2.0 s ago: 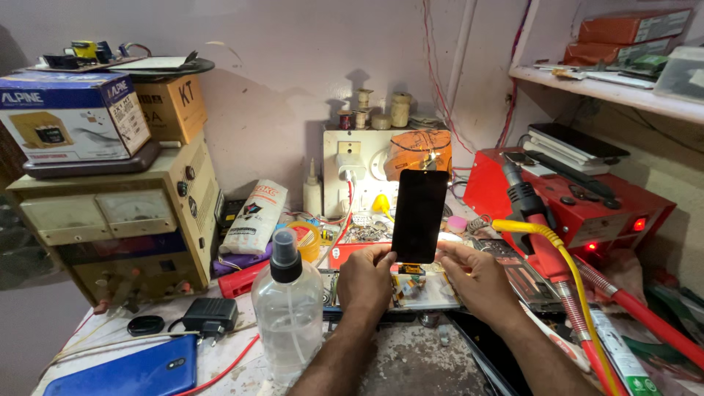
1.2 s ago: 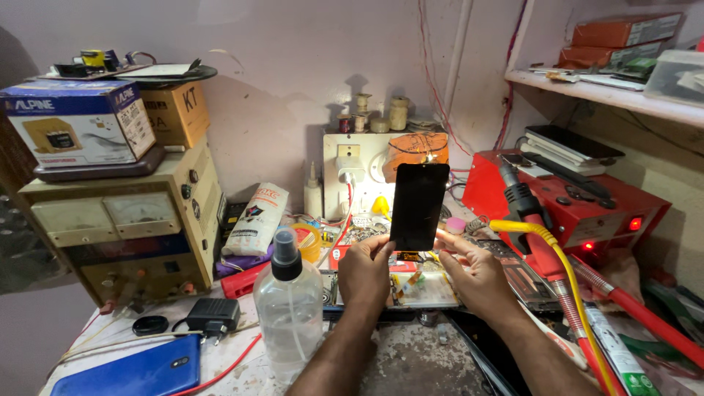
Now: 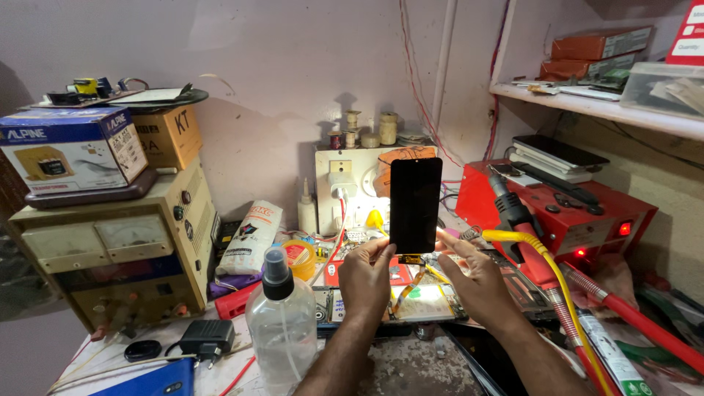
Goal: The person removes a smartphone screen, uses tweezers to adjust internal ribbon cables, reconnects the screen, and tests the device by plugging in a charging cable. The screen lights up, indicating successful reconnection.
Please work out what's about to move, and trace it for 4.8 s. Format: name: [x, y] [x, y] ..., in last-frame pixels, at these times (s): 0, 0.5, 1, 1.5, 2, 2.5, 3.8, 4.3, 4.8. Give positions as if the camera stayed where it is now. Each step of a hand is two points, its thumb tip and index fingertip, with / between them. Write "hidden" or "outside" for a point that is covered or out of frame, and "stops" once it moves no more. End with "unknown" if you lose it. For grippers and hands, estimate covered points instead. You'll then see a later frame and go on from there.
black smartphone screen panel: [415, 206] [411, 215] [413, 223] [408, 228] [409, 230] [410, 219] [404, 219] [432, 207] [438, 309]
opened smartphone body with exposed battery: [410, 304] [410, 304] [410, 304] [410, 304] [410, 304] [410, 304] [410, 304] [440, 315] outside
left hand: [393, 245]/[389, 241] [390, 252]/[386, 249] [388, 257]/[386, 252] [385, 261]/[384, 256] [386, 263]/[385, 258] [386, 256]/[384, 255] [382, 260]/[382, 259] [406, 257]/[404, 254] [397, 360]/[403, 361]
right hand: [440, 258]/[440, 235] [436, 263]/[434, 239] [434, 270]/[432, 246] [432, 271]/[430, 250] [431, 273]/[425, 253] [433, 264]/[427, 244] [437, 335]/[420, 272] [464, 353]/[451, 279] outside/[464, 387]

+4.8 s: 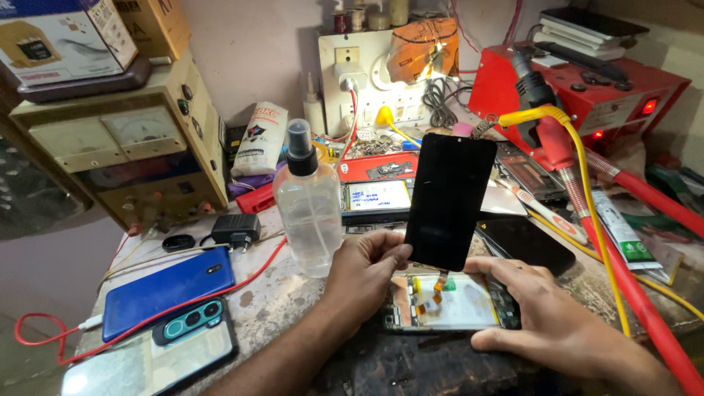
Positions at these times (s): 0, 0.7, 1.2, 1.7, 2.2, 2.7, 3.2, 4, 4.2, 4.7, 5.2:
black smartphone screen panel: [449, 202] [470, 201] [480, 199] [480, 198] [483, 198] [479, 198] [475, 200] [457, 207] [455, 204] [447, 199] [445, 195]
opened smartphone body with exposed battery: [449, 303] [436, 290] [404, 310] stops
left hand: [410, 248]/[415, 249] [420, 254]/[426, 253] [424, 253]/[432, 255] [422, 260]/[431, 253] [428, 254]/[433, 251] [426, 252]/[433, 247] [424, 251]/[429, 249] [414, 252]/[421, 253] [412, 250]/[419, 248] [407, 241]/[412, 241] [407, 239]/[413, 239]
right hand: [476, 344]/[470, 268] [453, 340]/[442, 315] [452, 332]/[439, 310] [437, 298]/[443, 287] [431, 297]/[451, 301] [427, 296]/[450, 301] [424, 293]/[446, 296] [437, 299]/[433, 280] [424, 318]/[421, 288] [405, 308]/[405, 282] [410, 306]/[414, 278]

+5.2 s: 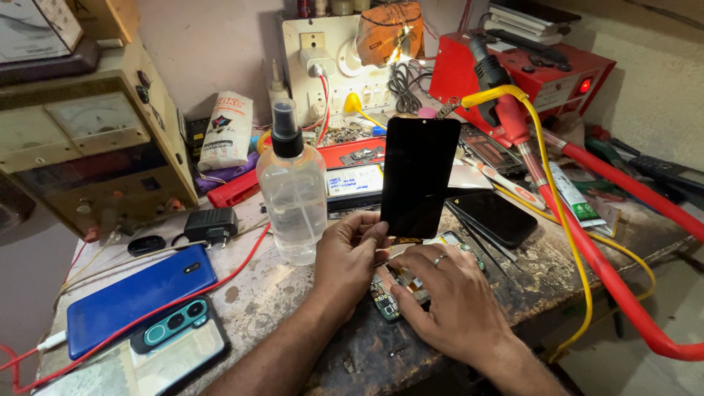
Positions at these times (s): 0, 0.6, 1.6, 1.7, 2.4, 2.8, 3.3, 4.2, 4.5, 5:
black smartphone screen panel: [418, 178] [422, 181] [444, 185] [456, 182] [472, 192] [471, 194] [467, 194] [463, 207] stops
opened smartphone body with exposed battery: [409, 284] [409, 284] [409, 284] [409, 284] [425, 271] [429, 268] [421, 264] [424, 266] [422, 264] [415, 260]
left hand: [384, 224]/[390, 224] [386, 225]/[392, 224] [396, 230]/[394, 217] [384, 260]/[381, 242] [407, 337]/[385, 273] [406, 339]/[393, 293] [411, 354]/[404, 312] [406, 331]/[386, 317] [409, 332]/[389, 317] [409, 336]/[401, 317]
right hand: [395, 288]/[396, 260] [391, 289]/[391, 269] [446, 221]/[444, 222] [456, 223]/[453, 223] [467, 232]/[470, 239] [467, 235]/[472, 239] [465, 238]/[463, 236] [473, 219]/[478, 209] [475, 226]/[496, 204] [474, 268]/[481, 250]

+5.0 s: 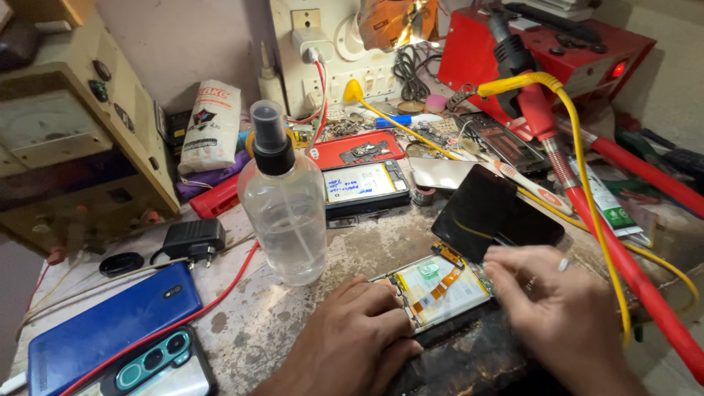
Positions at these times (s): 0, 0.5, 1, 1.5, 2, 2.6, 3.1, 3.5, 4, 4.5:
metal tweezers: [507, 243] [512, 258] [536, 290] [521, 326] [507, 306] [503, 300] [498, 298] [501, 300] [500, 296] [502, 302]
left hand: [419, 355]/[409, 333] [405, 356]/[397, 344] [412, 340]/[404, 325] [430, 336]/[403, 320] [418, 326]/[405, 313] [422, 326]/[407, 314] stops
right hand: [488, 275]/[495, 255] [529, 282]/[538, 267] [573, 321]/[581, 318] [483, 333]/[484, 316] [477, 319]/[477, 311] [471, 315]/[471, 307] stops

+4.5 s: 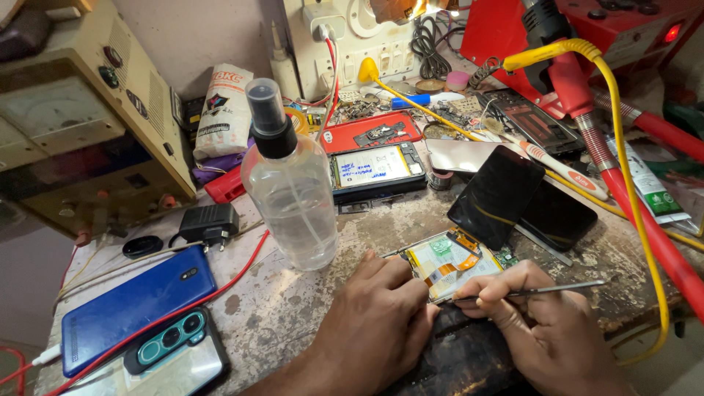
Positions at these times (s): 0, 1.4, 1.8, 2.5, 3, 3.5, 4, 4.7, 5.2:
metal tweezers: [524, 291] [568, 313] [552, 271] [519, 280] [521, 290] [514, 279] [512, 277] [515, 277] [542, 310]
right hand: [489, 300]/[492, 296] [558, 321]/[546, 269] [516, 291]/[507, 291] [473, 298]/[473, 283] [471, 302]/[474, 292] [467, 291]/[472, 281] [469, 291]/[472, 280] [470, 291]/[475, 282] [485, 305]/[483, 295]

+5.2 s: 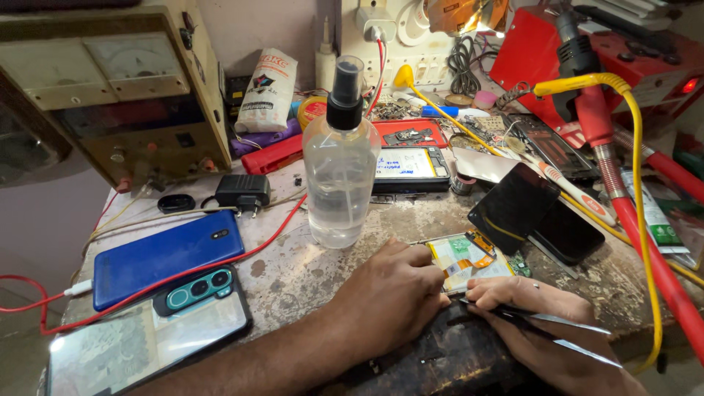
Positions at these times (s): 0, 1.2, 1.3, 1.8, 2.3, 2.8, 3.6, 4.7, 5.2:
metal tweezers: [539, 322] [542, 319] [543, 318] [541, 318] [539, 311] [544, 313] [532, 306] [526, 302] [528, 298]

